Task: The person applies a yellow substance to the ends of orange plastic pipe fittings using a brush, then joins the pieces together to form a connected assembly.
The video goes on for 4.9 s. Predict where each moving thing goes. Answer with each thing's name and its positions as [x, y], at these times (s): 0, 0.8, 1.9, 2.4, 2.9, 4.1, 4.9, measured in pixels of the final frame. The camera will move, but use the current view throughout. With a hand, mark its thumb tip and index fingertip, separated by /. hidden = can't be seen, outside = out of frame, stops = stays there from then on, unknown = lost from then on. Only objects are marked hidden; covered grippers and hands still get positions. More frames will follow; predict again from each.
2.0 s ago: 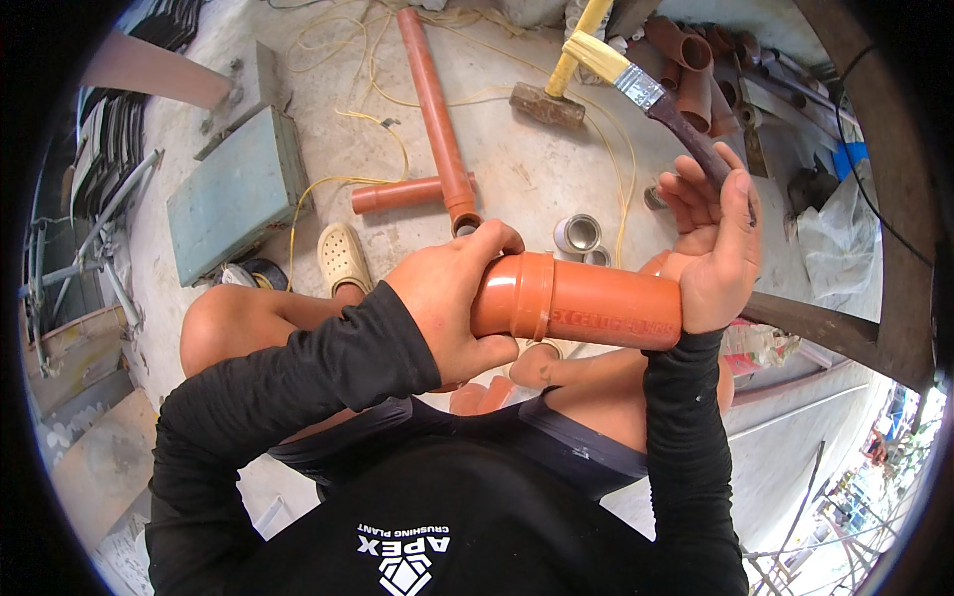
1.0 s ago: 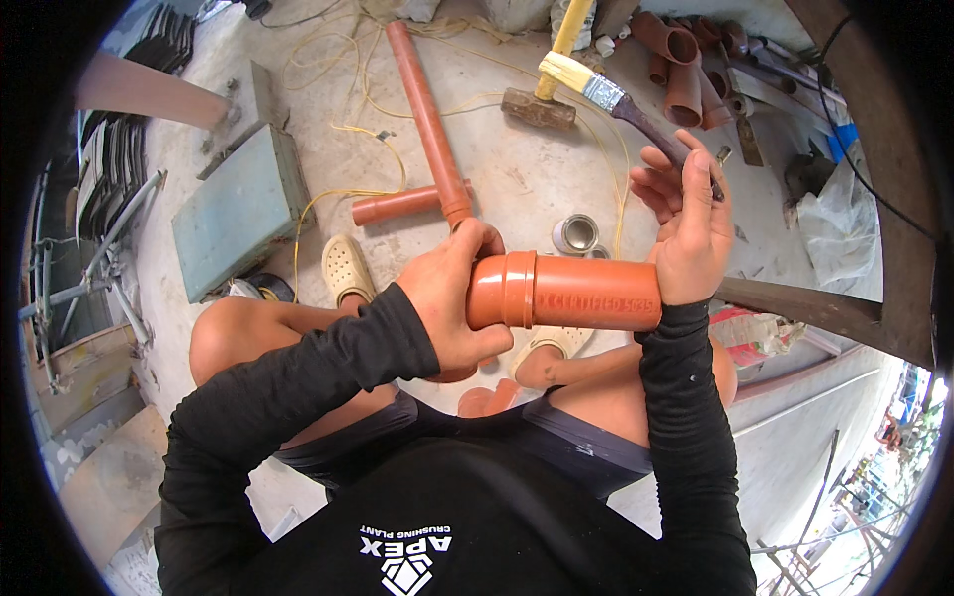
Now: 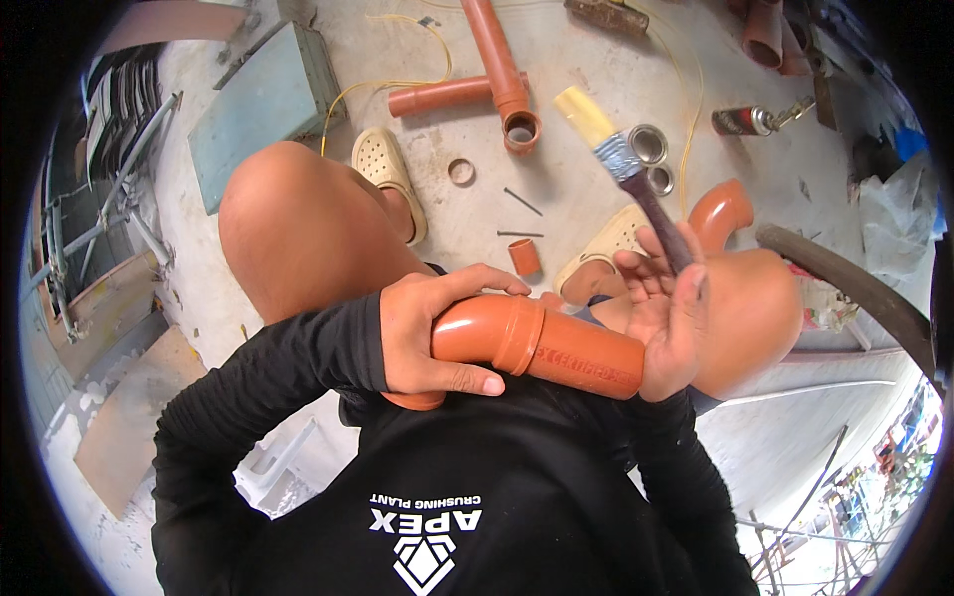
orange elbow fitting with short pipe: [522, 338] [528, 302] [527, 302] [529, 302] stops
paintbrush with dark handle: [637, 185] [604, 159] [602, 171] [604, 177] [603, 172] hidden [607, 173]
left hand: [497, 390]/[521, 292] [508, 358]/[518, 277] [488, 344]/[514, 275] [497, 329]/[506, 293] [507, 328]/[508, 304] [494, 337]/[506, 294] [501, 337]/[508, 293]
right hand: [707, 270]/[670, 222] [693, 211]/[641, 191] [673, 204]/[632, 191] stops

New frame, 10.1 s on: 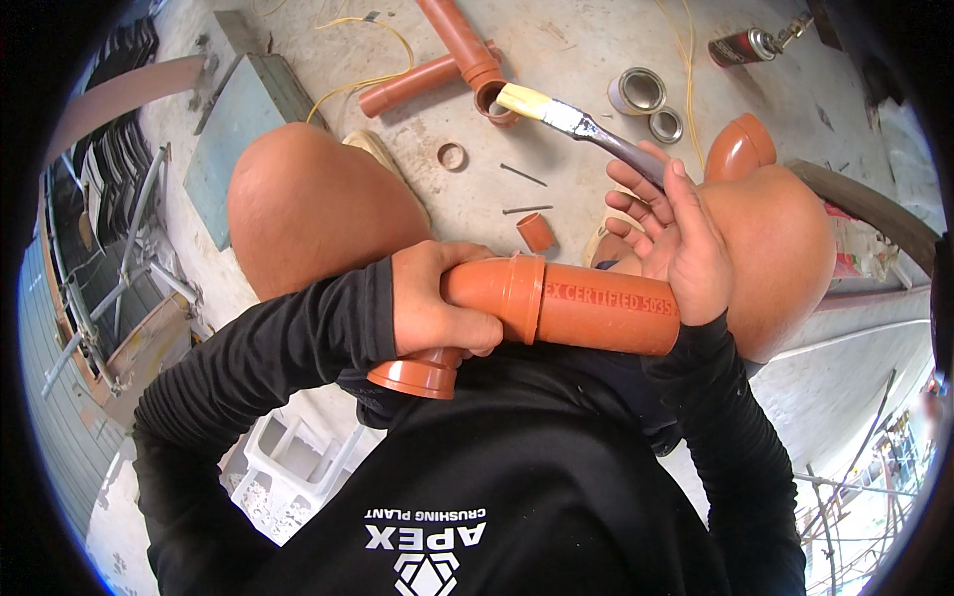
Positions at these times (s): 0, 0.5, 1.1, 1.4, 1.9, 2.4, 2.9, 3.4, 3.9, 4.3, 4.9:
orange elbow fitting with short pipe: [529, 299] [529, 297] [536, 302] [538, 305] [540, 307] [541, 308] [534, 303] [521, 297] [517, 291] [551, 131] hidden
paintbrush with dark handle: [593, 131] [601, 120] [610, 122] [618, 125] [626, 128] [634, 134] [615, 130] [589, 117] [586, 104] hidden hidden
left hand: [487, 345]/[503, 294] [482, 345]/[502, 273] [481, 349]/[506, 274] unknown
right hand: [685, 158]/[637, 149] [700, 165]/[649, 143] [713, 176]/[662, 152] [719, 182]/[669, 157] [729, 190]/[675, 161] [732, 196]/[681, 168] [717, 185]/[665, 160] [703, 161]/[645, 143] [700, 156]/[645, 135] unknown

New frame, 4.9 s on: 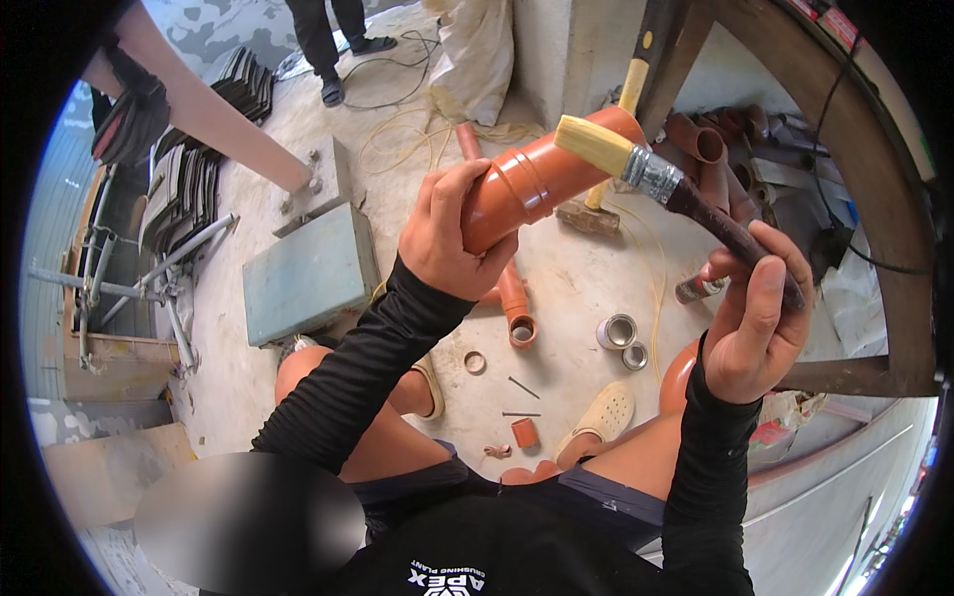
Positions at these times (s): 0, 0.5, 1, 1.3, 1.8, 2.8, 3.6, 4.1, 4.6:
orange elbow fitting with short pipe: [525, 185] [535, 168] [530, 160] [521, 163] [531, 174] [541, 207] [610, 311] [635, 255] [523, 190]
paintbrush with dark handle: [680, 195] [661, 208] [650, 214] [640, 213] [693, 219] [698, 217] [723, 159] [738, 180] [744, 174]
left hand: [504, 225]/[483, 163] [524, 212]/[490, 148] [535, 211]/[499, 168] [513, 189]/[530, 190] [491, 182]/[538, 196] [490, 204]/[566, 222] [548, 310]/[585, 315] [514, 211]/[568, 232] [473, 179]/[522, 203]
right hand: [773, 266]/[755, 225] [737, 272]/[731, 235] [720, 277]/[719, 242] [706, 279]/[707, 245] [794, 277]/[761, 232] [784, 243]/[750, 218] [770, 213]/[753, 183] [768, 211]/[749, 194] [788, 232]/[780, 208]

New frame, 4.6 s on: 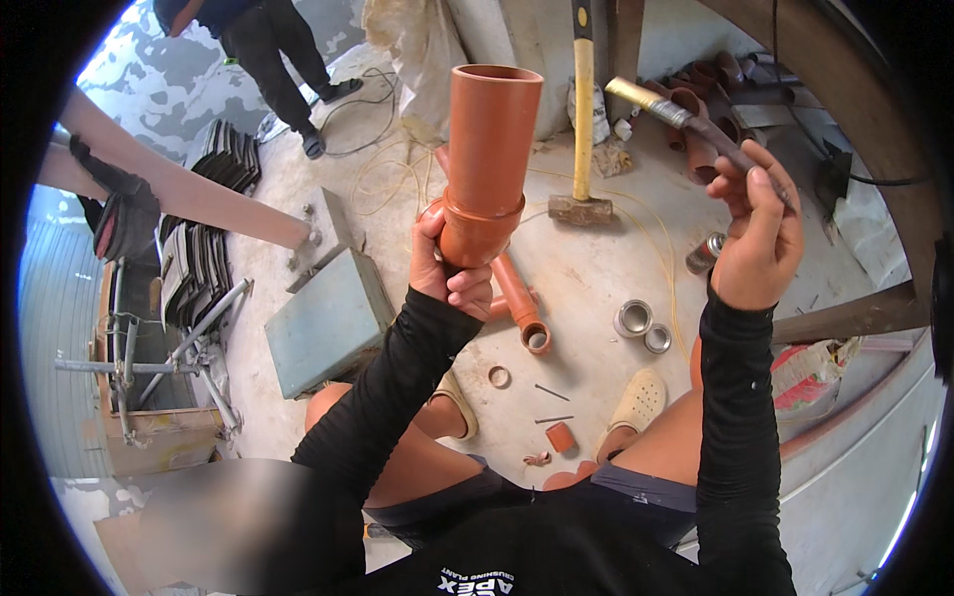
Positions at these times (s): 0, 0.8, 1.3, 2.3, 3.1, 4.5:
orange elbow fitting with short pipe: [483, 206] [468, 207] [472, 197] [513, 194] [564, 239] [480, 240]
paintbrush with dark handle: [696, 125] [617, 195] [614, 206] [621, 217] [686, 214] [649, 310]
left hand: [432, 209]/[486, 219] [410, 205]/[476, 213] [410, 200]/[437, 212] [495, 242]/[436, 202] [517, 300]/[506, 259] [464, 239]/[422, 207]
right hand: [761, 176]/[747, 150] [682, 231]/[664, 190] [672, 231]/[668, 196] [702, 203]/[693, 192] [751, 165]/[730, 179] [674, 306]/[673, 301]

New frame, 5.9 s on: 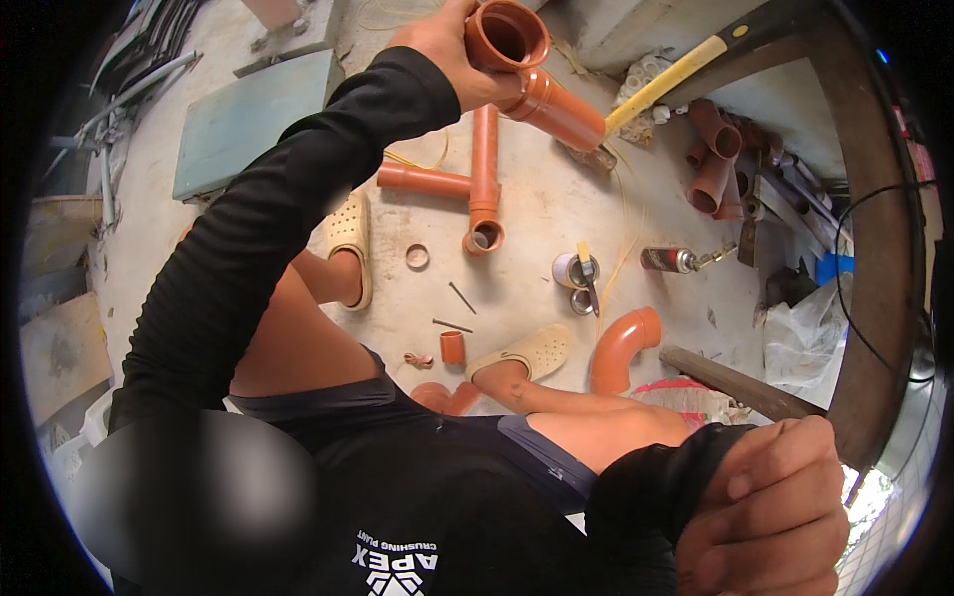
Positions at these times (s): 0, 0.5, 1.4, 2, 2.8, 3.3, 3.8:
orange elbow fitting with short pipe: [529, 92] [522, 88] [434, 32] outside outside outside outside
long orange pipe with tee fitting: [484, 161] [484, 161] [486, 129] [635, 56] [607, 16] [615, 20] [623, 27]
left hand: [528, 79]/[497, 19] [515, 73]/[480, 14] [418, 23]/outside outside outside unknown
right hand: outside/[725, 585] outside [466, 236]/[502, 223] [702, 72]/[719, 57] outside outside outside

